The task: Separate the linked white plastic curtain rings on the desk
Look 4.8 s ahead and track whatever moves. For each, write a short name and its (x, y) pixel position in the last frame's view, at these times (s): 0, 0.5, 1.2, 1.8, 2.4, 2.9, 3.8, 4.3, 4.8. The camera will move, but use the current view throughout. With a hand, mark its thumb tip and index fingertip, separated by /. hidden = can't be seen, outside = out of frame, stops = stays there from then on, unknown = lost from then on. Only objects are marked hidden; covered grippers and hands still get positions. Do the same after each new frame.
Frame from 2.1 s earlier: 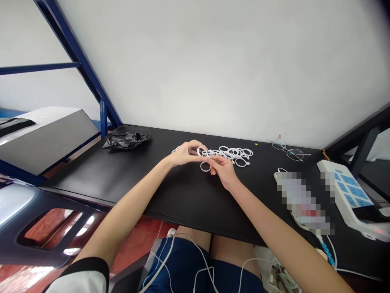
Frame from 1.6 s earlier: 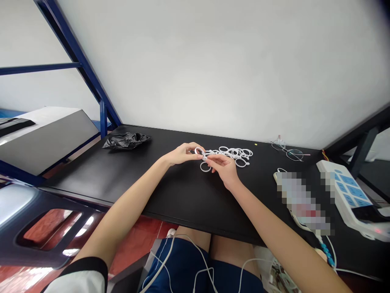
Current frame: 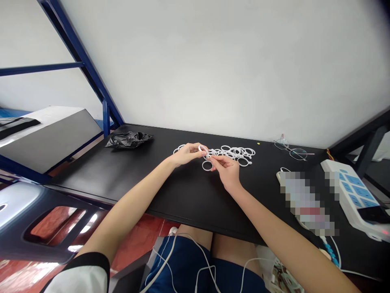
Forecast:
left hand: (207, 153)/(208, 154) (208, 153)/(210, 153) (187, 140)/(185, 138) (189, 152)/(187, 146) (190, 151)/(190, 143) (192, 139)/(188, 134) (190, 133)/(190, 135) (196, 135)/(197, 139) (202, 139)/(204, 142)
right hand: (210, 158)/(210, 157) (211, 156)/(211, 156) (223, 152)/(225, 153) (225, 153)/(226, 152) (225, 152)/(226, 152) (224, 152)/(225, 153) (223, 152)/(225, 153) (211, 160)/(211, 158) (196, 176)/(195, 160)

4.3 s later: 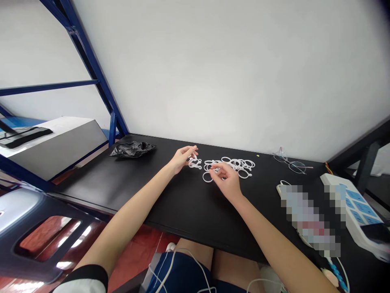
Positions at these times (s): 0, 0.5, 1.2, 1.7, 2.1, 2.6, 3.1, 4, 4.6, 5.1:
white plastic curtain ring: hidden hidden (195, 167) (193, 171) (176, 194) (177, 193) (194, 186) stops
white plastic curtain ring: hidden hidden hidden hidden (174, 182) (174, 182) (169, 178) (195, 172) (201, 171) (193, 164)
white plastic curtain ring: hidden hidden hidden hidden (170, 182) (170, 182) (170, 182) (194, 175) (198, 179) (193, 167)
left hand: (197, 146)/(198, 151) (203, 151)/(204, 154) (200, 148)/(197, 155) (205, 156)/(199, 156) (204, 162)/(201, 161) (196, 154)/(195, 153) (177, 179)/(188, 174) (195, 171)/(197, 168) (203, 171)/(205, 166) (196, 164)/(197, 159)
right hand: (211, 172)/(211, 170) (196, 188)/(196, 171) (192, 195)/(192, 179) (191, 197)/(192, 185) (191, 196)/(189, 185) (181, 211)/(177, 198) (194, 191)/(195, 194) (197, 182)/(197, 181) (201, 179)/(202, 180) (212, 167)/(216, 170)

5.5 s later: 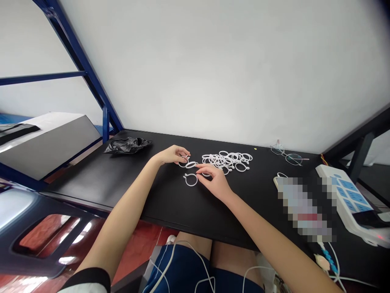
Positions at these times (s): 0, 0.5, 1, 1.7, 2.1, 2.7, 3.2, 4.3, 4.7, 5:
white plastic curtain ring: (184, 154) (184, 154) (184, 154) (184, 154) (183, 153) (181, 147) (174, 156) (174, 159) (173, 166) (178, 159)
white plastic curtain ring: (183, 162) (186, 162) (186, 161) (175, 159) (175, 159) (174, 160) (174, 160) (173, 161) (172, 168) (177, 163)
white plastic curtain ring: (191, 164) (192, 172) (189, 171) (176, 167) (176, 167) (176, 167) (176, 167) (176, 167) (178, 166) (178, 162)
left hand: (188, 162)/(191, 156) (191, 163)/(192, 156) (184, 168)/(193, 161) (175, 161)/(178, 154) (182, 154)/(181, 152) (184, 144)/(180, 145) (177, 156)/(177, 153) (175, 160)/(175, 159) (177, 165)/(177, 161) (179, 158)/(179, 158)
right hand: (198, 175)/(196, 175) (190, 191)/(193, 188) (190, 192)/(194, 192) (190, 191)/(194, 188) stops

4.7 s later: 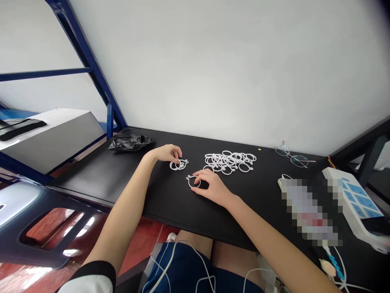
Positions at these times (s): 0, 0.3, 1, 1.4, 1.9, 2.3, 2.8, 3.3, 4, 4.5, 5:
white plastic curtain ring: (194, 181) (194, 181) (201, 170) (207, 165) (209, 164) (209, 167) (207, 165) (207, 168) (206, 167) (203, 160) (204, 160)
white plastic curtain ring: (176, 164) (181, 158) stops
white plastic curtain ring: (175, 166) (180, 161) (178, 159) stops
white plastic curtain ring: (181, 164) (181, 160) (177, 159) (176, 160) stops
left hand: (179, 163)/(180, 160) (182, 157)/(182, 157) (178, 154)/(183, 151) (199, 150)/(202, 152) (208, 169)/(213, 167) (201, 172)/(207, 166) (206, 173)/(211, 164) (207, 179)/(210, 169) (208, 181)/(211, 170) (206, 170)/(211, 158) (207, 166)/(207, 157)
right hand: (193, 188)/(197, 187) (193, 188)/(197, 186) (199, 175)/(202, 171) (203, 171)/(209, 162) (207, 170)/(215, 159) (205, 171)/(214, 162) (205, 174)/(213, 162) (208, 170)/(204, 163) (209, 171)/(203, 164) (230, 162)/(225, 152) (232, 160)/(226, 153)

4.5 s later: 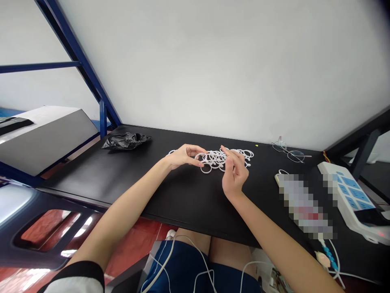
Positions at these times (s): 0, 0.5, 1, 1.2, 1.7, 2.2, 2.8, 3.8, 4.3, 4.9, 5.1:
white plastic curtain ring: (179, 153) (179, 153) (179, 153) (179, 153) (179, 153) (181, 152) (180, 149) (182, 139) (199, 146) (213, 154) (213, 154)
left hand: (204, 168)/(208, 156) (204, 164)/(205, 155) (197, 156)/(200, 149) (177, 147)/(184, 142) (173, 151)/(179, 150) (177, 148)/(179, 150) (180, 148)/(182, 148) (183, 141)/(182, 141) (190, 145)/(192, 144) (196, 150)/(204, 153) (196, 150)/(204, 153)
right hand: (228, 159)/(222, 149) (230, 157)/(223, 150) (228, 158)/(221, 151) (227, 158)/(222, 151) (227, 158)/(222, 154) (226, 159)/(222, 155) (225, 158)/(221, 156) (224, 159)/(220, 157) (219, 153)/(218, 164) (214, 152)/(219, 171) (214, 152)/(219, 170)

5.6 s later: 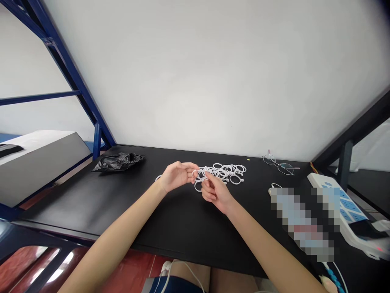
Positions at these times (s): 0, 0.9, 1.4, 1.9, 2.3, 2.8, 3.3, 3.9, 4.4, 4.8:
white plastic curtain ring: (199, 174) (199, 174) (199, 177) (198, 183) (197, 191) (197, 191) (195, 193) (196, 196) (196, 195) (194, 189)
left hand: (185, 167)/(197, 169) (198, 161)/(203, 176) (201, 171)/(199, 183) (201, 176)/(204, 184) (198, 187)/(204, 189) (200, 188)/(205, 189) (195, 186)/(201, 192) (197, 189)/(202, 194) (197, 188)/(200, 194) (196, 184)/(198, 187)
right hand: (205, 170)/(210, 186) (206, 169)/(210, 185) (205, 175)/(206, 188) (206, 183)/(207, 193) (204, 191)/(205, 201) (204, 192)/(202, 198) (202, 197)/(198, 199) (203, 197)/(201, 205) (202, 197)/(200, 204) (200, 190)/(199, 194)

